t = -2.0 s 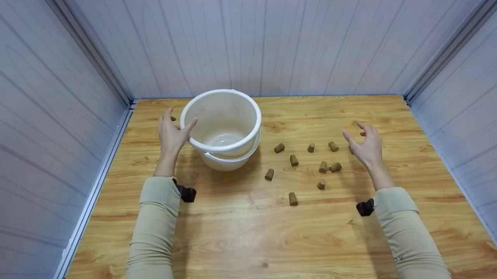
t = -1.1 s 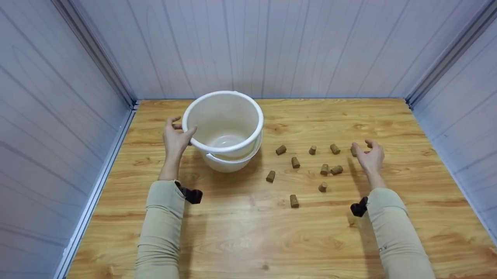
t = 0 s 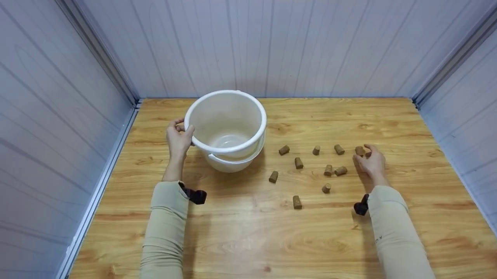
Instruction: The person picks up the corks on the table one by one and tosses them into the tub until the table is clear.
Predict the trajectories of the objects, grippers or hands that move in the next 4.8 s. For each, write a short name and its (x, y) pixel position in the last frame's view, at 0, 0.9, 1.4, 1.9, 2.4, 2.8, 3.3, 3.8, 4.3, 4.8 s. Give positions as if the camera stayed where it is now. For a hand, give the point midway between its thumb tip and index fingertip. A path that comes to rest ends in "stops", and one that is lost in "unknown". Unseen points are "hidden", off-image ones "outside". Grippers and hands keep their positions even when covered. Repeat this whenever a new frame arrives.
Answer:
brown cork: (360, 151) (359, 151) (358, 153) (357, 154) (354, 153) (350, 150) (337, 143) (318, 137) (298, 130) (277, 123)
right hand: (359, 148) (357, 149) (355, 151) (354, 152) (351, 151) (347, 148) (334, 142) (315, 136) (294, 130) (274, 122)

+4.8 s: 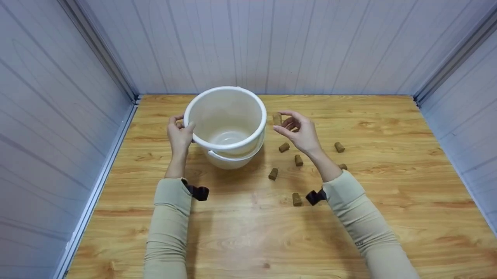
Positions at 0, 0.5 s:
brown cork: (277, 119) (259, 113)
right hand: (275, 119) (256, 113)

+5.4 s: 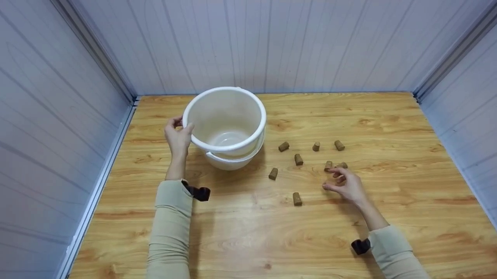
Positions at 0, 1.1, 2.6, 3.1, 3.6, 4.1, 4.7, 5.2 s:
brown cork: (326, 185) (327, 184) (311, 169) (299, 159) (284, 144) (269, 129) (251, 117) (240, 111)
right hand: (323, 177) (323, 183) (307, 169) (296, 158) (280, 143) (265, 129) (248, 117) (237, 112)

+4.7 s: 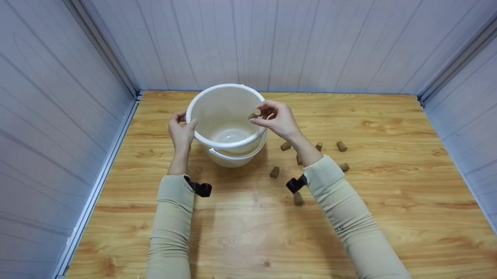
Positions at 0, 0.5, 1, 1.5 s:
brown cork: (255, 115) (244, 108) (237, 123) (230, 138)
right hand: (252, 114) (240, 109) stops

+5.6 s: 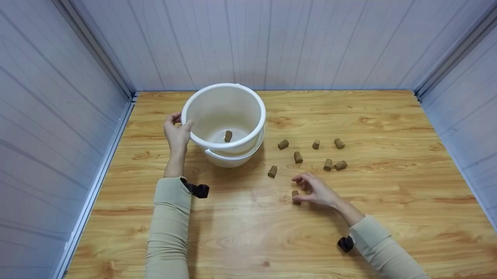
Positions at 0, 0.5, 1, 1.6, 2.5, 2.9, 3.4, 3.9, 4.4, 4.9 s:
brown cork: (296, 198) (296, 198) (296, 198) (296, 197) (294, 189) (292, 183) (287, 169) (274, 154) (262, 138) (247, 121)
right hand: (291, 188) (292, 193) (292, 194) (293, 197) (292, 189) (290, 183) (285, 170) (273, 155) (261, 139) (246, 123)

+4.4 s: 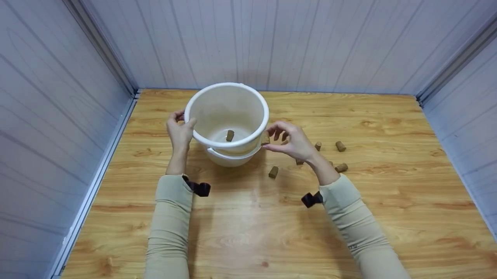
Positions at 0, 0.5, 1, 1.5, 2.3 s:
brown cork: (265, 138) (250, 121) (241, 111) (250, 128) (237, 136)
right hand: (263, 139) (249, 123) (240, 113) (240, 111) (258, 123)

